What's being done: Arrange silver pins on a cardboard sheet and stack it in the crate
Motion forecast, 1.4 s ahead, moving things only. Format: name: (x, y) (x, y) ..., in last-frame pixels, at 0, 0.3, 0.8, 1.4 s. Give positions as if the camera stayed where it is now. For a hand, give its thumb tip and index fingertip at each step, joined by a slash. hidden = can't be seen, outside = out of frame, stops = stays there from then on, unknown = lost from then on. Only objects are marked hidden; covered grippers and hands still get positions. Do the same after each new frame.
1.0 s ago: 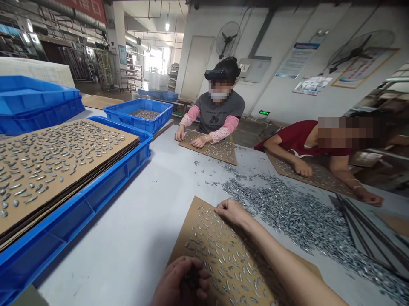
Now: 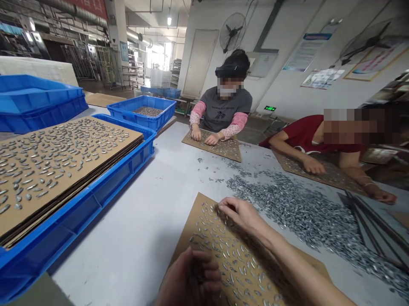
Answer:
left hand: (193, 246)/(207, 258) (194, 246)/(216, 253) (203, 255)/(218, 267) (211, 264)/(207, 272)
right hand: (221, 206)/(221, 211) (205, 272)/(197, 271) unknown

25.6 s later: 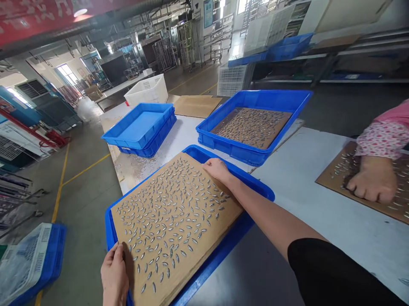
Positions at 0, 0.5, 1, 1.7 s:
left hand: (119, 244)/(120, 245) (123, 241)/(121, 239) (124, 239)/(127, 235) (123, 239)/(123, 240)

